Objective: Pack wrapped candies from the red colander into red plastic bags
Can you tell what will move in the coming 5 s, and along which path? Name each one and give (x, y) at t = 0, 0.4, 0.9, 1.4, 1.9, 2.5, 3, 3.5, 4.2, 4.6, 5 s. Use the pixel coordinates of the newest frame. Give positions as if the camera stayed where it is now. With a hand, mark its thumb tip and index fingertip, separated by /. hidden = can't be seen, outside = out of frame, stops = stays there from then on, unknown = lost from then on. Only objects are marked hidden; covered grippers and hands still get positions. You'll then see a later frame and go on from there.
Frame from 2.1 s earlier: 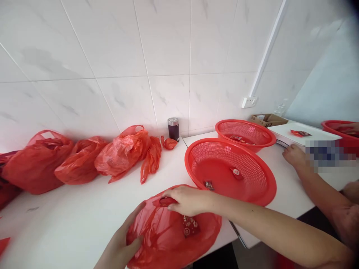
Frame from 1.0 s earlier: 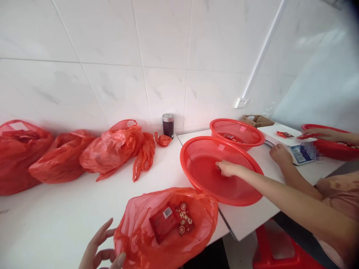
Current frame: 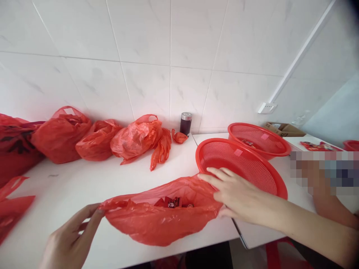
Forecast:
red plastic bag: (163, 213) (170, 215) hidden hidden hidden (126, 240) (126, 217) (129, 210) (137, 202) (136, 204) (138, 201)
left hand: (101, 212)/(103, 209) (137, 219)/(147, 206) (84, 200)/(65, 215) (143, 179)/(133, 194) (132, 166)/(132, 183) (124, 185)/(141, 176) (109, 202)/(119, 195) (108, 202)/(118, 202) (116, 204)/(124, 197) (116, 198)/(120, 204) (95, 193)/(99, 189)
right hand: (218, 212)/(218, 202) (208, 182)/(221, 185) unknown

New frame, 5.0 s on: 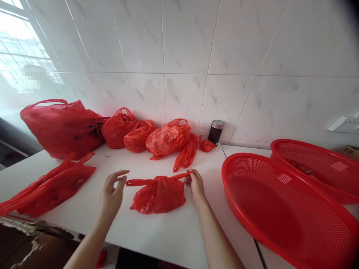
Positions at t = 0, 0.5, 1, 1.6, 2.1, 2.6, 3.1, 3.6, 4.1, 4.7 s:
red plastic bag: (159, 196) (143, 189) (119, 178) (95, 167) stops
red plastic bag: (207, 145) (207, 145) (207, 145) (207, 145) (207, 145) (204, 147) (205, 150) (177, 183) (160, 197) (179, 221)
left hand: (130, 177)/(132, 175) (140, 174)/(140, 175) unknown
right hand: (190, 170)/(187, 173) (183, 173)/(184, 171) (183, 173)/(183, 174) (183, 174)/(184, 166) (196, 153)/(199, 148) (202, 152)/(205, 151) (205, 155)/(207, 152) (190, 192)/(184, 187) (216, 234)/(207, 229) (187, 213)/(185, 194)

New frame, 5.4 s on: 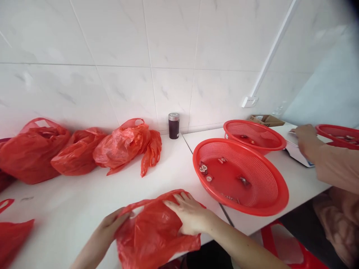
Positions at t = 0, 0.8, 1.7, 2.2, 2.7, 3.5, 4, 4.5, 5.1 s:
red plastic bag: (156, 230) (173, 214) (172, 215) (170, 218) (167, 220) (166, 217) stops
red candy with white heart label: (203, 169) (204, 167) (183, 177) (176, 178) (168, 178) (166, 200) stops
red candy with round label: (209, 179) (209, 179) (186, 182) (174, 217) stops
small red and white candy: (222, 160) (222, 160) (222, 160) (222, 160) (222, 160) (222, 160) (219, 161) (212, 166) hidden
dark red wrapped candy: (243, 181) (243, 181) (243, 181) (243, 181) (243, 181) (243, 181) hidden hidden (218, 173)
left hand: (133, 214)/(134, 212) (140, 213)/(138, 196) (142, 205)/(140, 193) (143, 205)/(142, 194) (143, 209)/(140, 197) (144, 207)/(138, 195) stops
right hand: (180, 235)/(164, 201) (213, 186)/(202, 174) (187, 182)/(184, 173) (213, 158)/(210, 157) (175, 182)/(166, 175) (228, 170)/(222, 156) (218, 164)/(217, 159) (215, 174)/(212, 173) (223, 185)/(218, 181)

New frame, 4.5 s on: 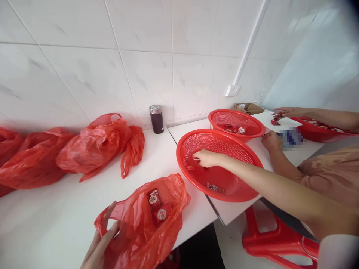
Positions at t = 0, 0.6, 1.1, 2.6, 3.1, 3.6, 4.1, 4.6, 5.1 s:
red plastic bag: (146, 222) (146, 223) (145, 224) (129, 233) (115, 240) (61, 228) (82, 216) outside outside
dark red wrapped candy: hidden (203, 165) (199, 168) (137, 226) (137, 226) hidden hidden hidden hidden
left hand: (120, 219)/(114, 203) (119, 219)/(113, 205) (119, 222)/(112, 206) (98, 225)/(95, 204) (64, 244)/(77, 230) outside outside (88, 215)/(99, 189) (73, 193)/(83, 216)
right hand: (200, 167)/(197, 166) (207, 177)/(203, 174) (206, 175)/(200, 172) unknown

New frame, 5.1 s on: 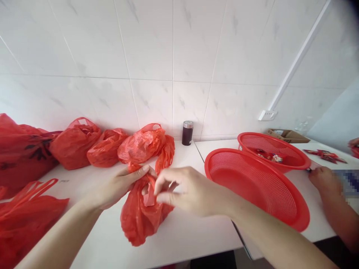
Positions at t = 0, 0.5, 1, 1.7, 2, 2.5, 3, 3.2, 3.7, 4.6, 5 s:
red plastic bag: (145, 209) (157, 207) (151, 214) (148, 212) (146, 213) (152, 204) (152, 200) (152, 201) (152, 204) (152, 200) (157, 207)
left hand: (151, 169)/(152, 186) (143, 182)/(152, 177) (139, 200)/(151, 182) (119, 218)/(123, 214) (128, 207)/(133, 205) (138, 196)/(140, 197) (137, 193)/(141, 191) (138, 193)/(141, 191) (146, 189)/(150, 189) (115, 192)/(115, 196) (156, 195)/(159, 193)
right hand: (159, 193)/(159, 193) (154, 174)/(150, 183) (154, 184)/(157, 185) (181, 169)/(184, 168) (157, 193)/(159, 183) (164, 188)/(161, 189) (167, 188)/(163, 186) (167, 187)/(163, 187) (164, 190)/(160, 189) (170, 180)/(169, 187) (171, 180)/(169, 181)

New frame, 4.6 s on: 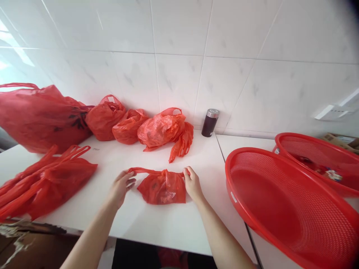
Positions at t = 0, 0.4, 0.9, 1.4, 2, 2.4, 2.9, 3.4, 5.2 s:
red plastic bag: (163, 188) (167, 198) (85, 176) (45, 187) (50, 177) stops
red plastic bag: (182, 143) (182, 143) (182, 143) (182, 143) (182, 143) (168, 155) (189, 174) (186, 193) (178, 218)
red plastic bag: hidden hidden hidden hidden hidden (189, 139) (197, 145) stops
left hand: (131, 169)/(131, 172) (168, 181)/(171, 180) (95, 154)/(92, 152) (14, 158)/(4, 162) (112, 159)/(114, 156) (136, 168)/(140, 162) (156, 171)/(167, 168) (163, 183)/(164, 184) (142, 200)/(143, 177)
right hand: (184, 169)/(182, 176) (185, 171)/(182, 171) (185, 169)/(185, 167) (178, 173)/(179, 171) (180, 155)/(180, 150) (177, 169)/(178, 157) (233, 196)/(226, 187) (250, 239)/(238, 216) (220, 209)/(201, 190)

